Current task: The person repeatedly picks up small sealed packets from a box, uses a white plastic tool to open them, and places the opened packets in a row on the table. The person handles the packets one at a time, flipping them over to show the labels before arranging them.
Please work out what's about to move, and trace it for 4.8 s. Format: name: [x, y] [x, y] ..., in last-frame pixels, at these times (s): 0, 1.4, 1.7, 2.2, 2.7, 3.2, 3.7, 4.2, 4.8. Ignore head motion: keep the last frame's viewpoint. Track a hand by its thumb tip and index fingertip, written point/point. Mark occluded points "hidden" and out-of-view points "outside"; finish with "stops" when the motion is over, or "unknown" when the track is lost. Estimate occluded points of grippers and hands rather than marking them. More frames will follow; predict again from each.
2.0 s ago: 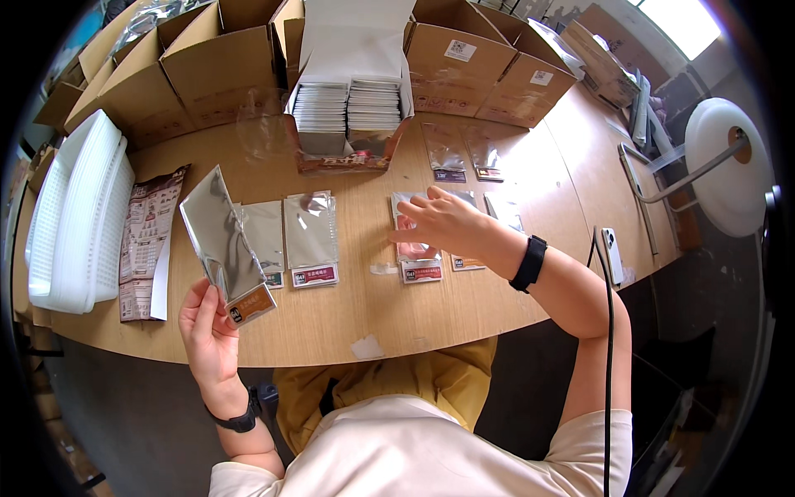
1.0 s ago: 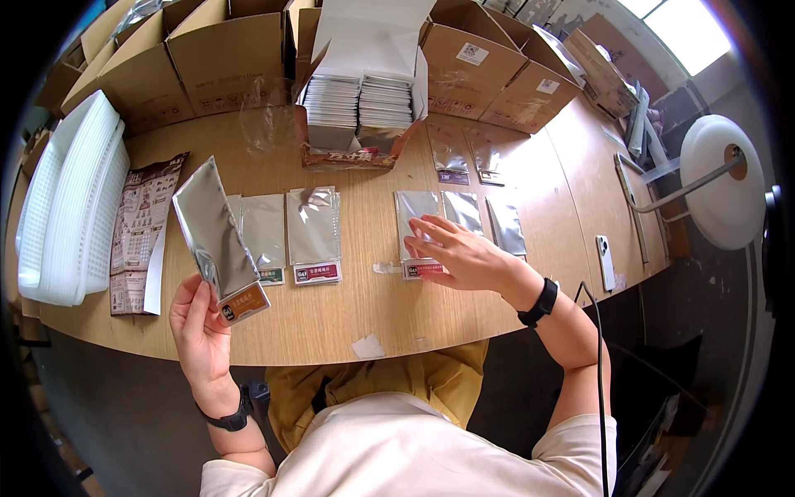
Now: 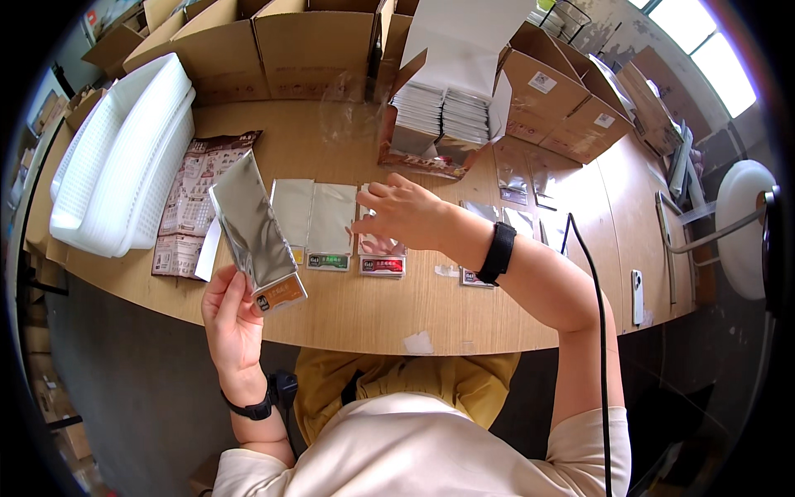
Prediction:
silver packet with orange label: [256, 232] [250, 227] [226, 228] [219, 239] [227, 235] [227, 226] [270, 209] [274, 213] [273, 217]
stack of silver packets with magenta labels: [381, 232] [434, 234] [435, 240] stops
silver packet with green label: [332, 226] [332, 226] [330, 228] [353, 228] [376, 225] [377, 236] stops
silver packet with yellow label: [292, 217] [292, 217] [292, 217] [292, 217] [292, 217] [289, 221] [324, 221] stops
left hand: [234, 278]/[235, 264] [230, 270]/[233, 255] [209, 271]/[212, 257] [205, 279]/[205, 266] [209, 275]/[213, 262] [211, 262]/[209, 251] [247, 220]/[244, 216] [251, 221]/[248, 218] [252, 226]/[247, 223]
right hand: [386, 236]/[363, 229] [436, 234]/[406, 226] [368, 214]/[330, 213] [390, 231]/[360, 230] [417, 230]/[376, 226] [333, 225]/[297, 222] [363, 231]/[333, 227] [359, 237]/[340, 233] [358, 234]/[323, 223]

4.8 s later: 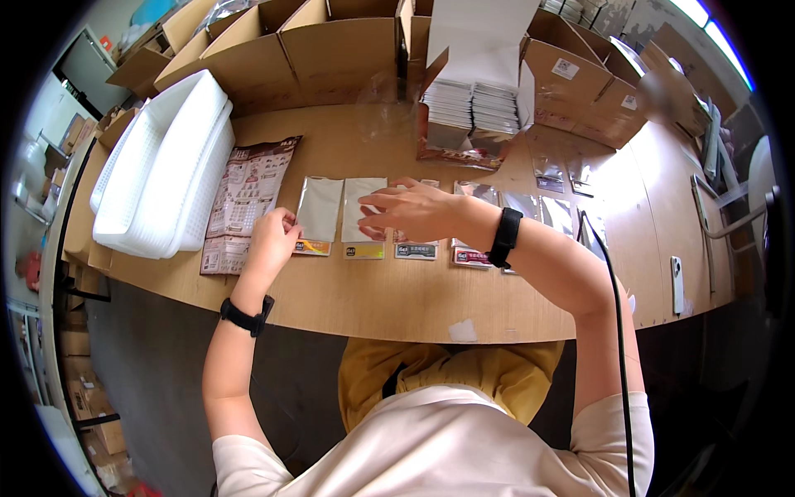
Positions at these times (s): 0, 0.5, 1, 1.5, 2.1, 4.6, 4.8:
silver packet with brown 50 label: hidden hidden [495, 136] [532, 296] [522, 280] [469, 265] [466, 264]
white plastic letter opener: [631, 303] [631, 303] [631, 303] [631, 303] [624, 305] [514, 351] [515, 350]
left hand: [298, 225]/[294, 223] [320, 230]/[316, 218] [385, 245]/[399, 236] [512, 284]/[517, 270] [507, 279]/[508, 264] [455, 265]/[460, 271] [452, 266]/[457, 271]
right hand: [401, 228]/[367, 219] [466, 135]/[470, 121] [498, 130]/[506, 129] [593, 318]/[602, 313] [615, 302]/[632, 297] [520, 357]/[518, 322] [521, 355]/[519, 320]

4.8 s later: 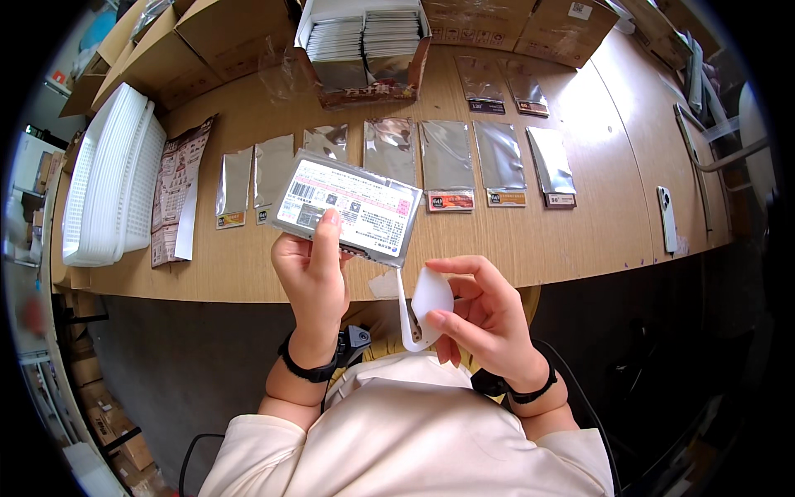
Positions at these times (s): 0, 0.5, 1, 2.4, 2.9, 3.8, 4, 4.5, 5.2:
silver packet with brown 50 label: [347, 207] [354, 214] [383, 236] [427, 262] [414, 261] [393, 243] [378, 261] [366, 261] [400, 218]
white plastic letter opener: [426, 308] [449, 280] [487, 253] [598, 230] stops
left hand: [329, 213]/[336, 218] [350, 232]/[347, 205] [388, 258]/[378, 219] [392, 264]/[397, 242] [378, 265]/[380, 240] [327, 224]/[318, 192] [290, 217]/[344, 194] [358, 242]/[358, 190] [374, 240]/[370, 212]
right hand: [437, 314]/[432, 269] [459, 287]/[461, 238] [500, 260]/[503, 218] [490, 275]/[490, 275] [477, 281]/[472, 272] [468, 285]/[469, 287] [451, 311]/[443, 323] [455, 297]/[445, 294] [466, 279]/[461, 280]

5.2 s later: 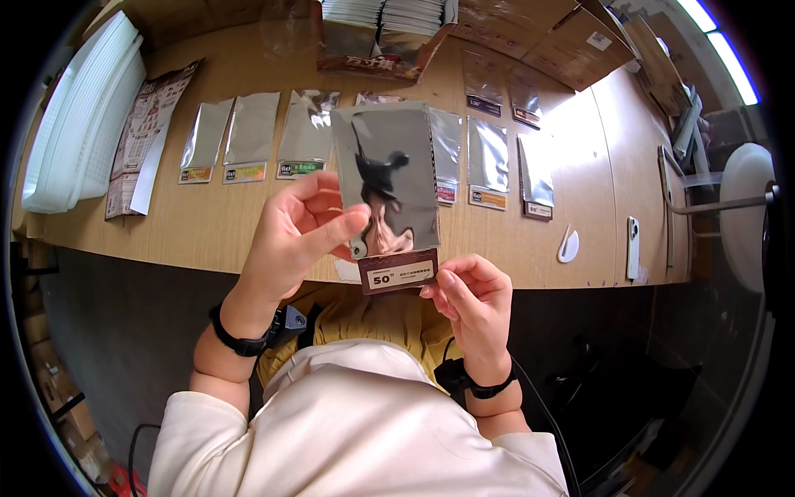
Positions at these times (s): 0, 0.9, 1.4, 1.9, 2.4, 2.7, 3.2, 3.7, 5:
silver packet with brown 50 label: [388, 199] [406, 195] [423, 206] [473, 212] [573, 185] [565, 187] [560, 189] [566, 187] [566, 187]
white plastic letter opener: [568, 245] [568, 245] [568, 245] [568, 245] [568, 245] [568, 245] [568, 245] [565, 251] [453, 261]
left hand: [360, 217]/[356, 187] [377, 220]/[371, 210] [388, 233]/[383, 221] [443, 244]/[444, 217] [378, 201]/[384, 192] [368, 181]/[373, 178] [368, 178]/[371, 176] [367, 179]/[370, 177] [235, 199]/[240, 192]
right hand: [444, 273]/[438, 274] [455, 268]/[449, 267] [462, 262]/[460, 253] [501, 254]/[498, 250] [583, 207]/[581, 208] [577, 207]/[575, 210] [571, 207]/[574, 212] [544, 280]/[566, 250] [421, 35]/[427, 32]

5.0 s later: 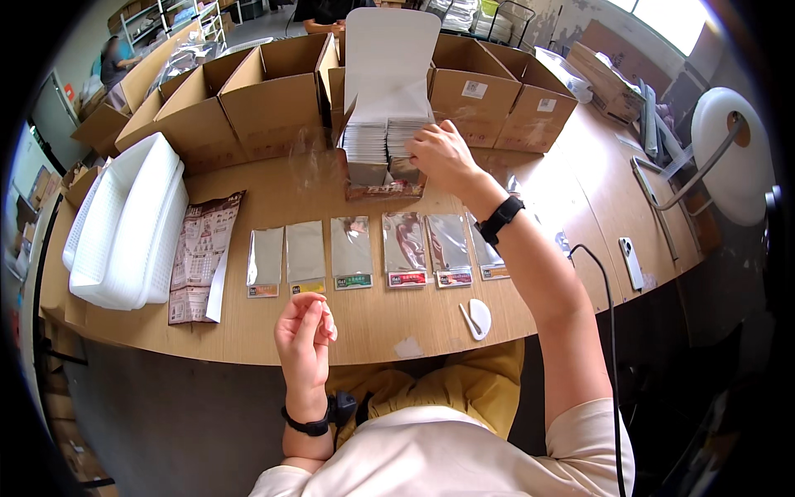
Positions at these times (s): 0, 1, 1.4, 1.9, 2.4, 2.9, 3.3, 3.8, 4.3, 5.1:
white plastic letter opener: [477, 319] [476, 317] [478, 319] [479, 320] [475, 303] [438, 311] [403, 349] [401, 348] [403, 347] hidden
silver packet with white barcode label: [404, 162] [393, 302] [376, 298] [433, 365] [422, 319] [358, 302] [340, 296] [343, 297] stops
left hand: [317, 305]/[320, 300] [372, 308]/[365, 300] [358, 311]/[352, 292] [418, 360]/[429, 343] [419, 351]/[421, 332] [368, 320]/[370, 313] [346, 312]/[349, 306] [350, 313]/[353, 306] stops
right hand: [415, 158]/[419, 154] [477, 321]/[486, 293] [475, 323]/[484, 299] [478, 335]/[476, 329] [466, 314]/[465, 320] [436, 316]/[434, 307] [408, 349]/[411, 318] stops

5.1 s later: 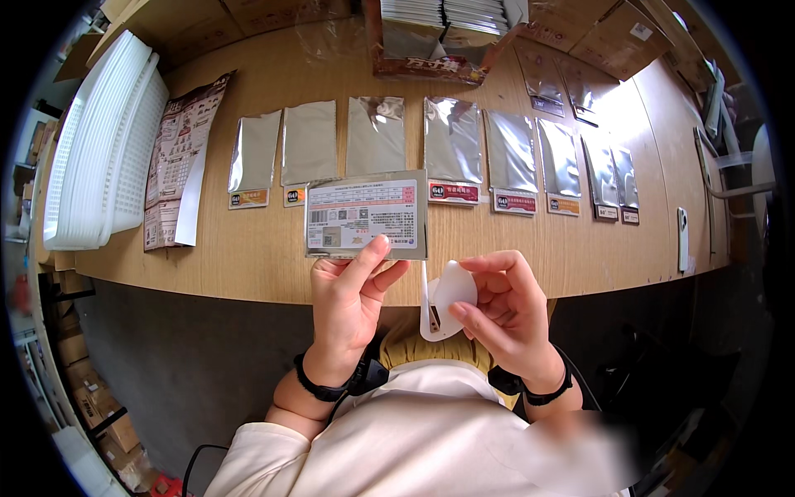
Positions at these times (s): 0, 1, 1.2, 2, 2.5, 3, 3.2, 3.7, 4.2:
silver packet with white barcode label: [365, 216] [371, 230] [394, 229] [457, 252] [510, 262] [496, 289] [506, 271] [508, 264] [507, 262]
left hand: [375, 244]/[378, 228] [366, 255]/[370, 232] [392, 254]/[393, 231] [463, 294]/[463, 263] [472, 277]/[476, 213] [484, 275]/[488, 212] [439, 245]/[421, 195] [434, 261]/[420, 228] [422, 266]/[417, 246]

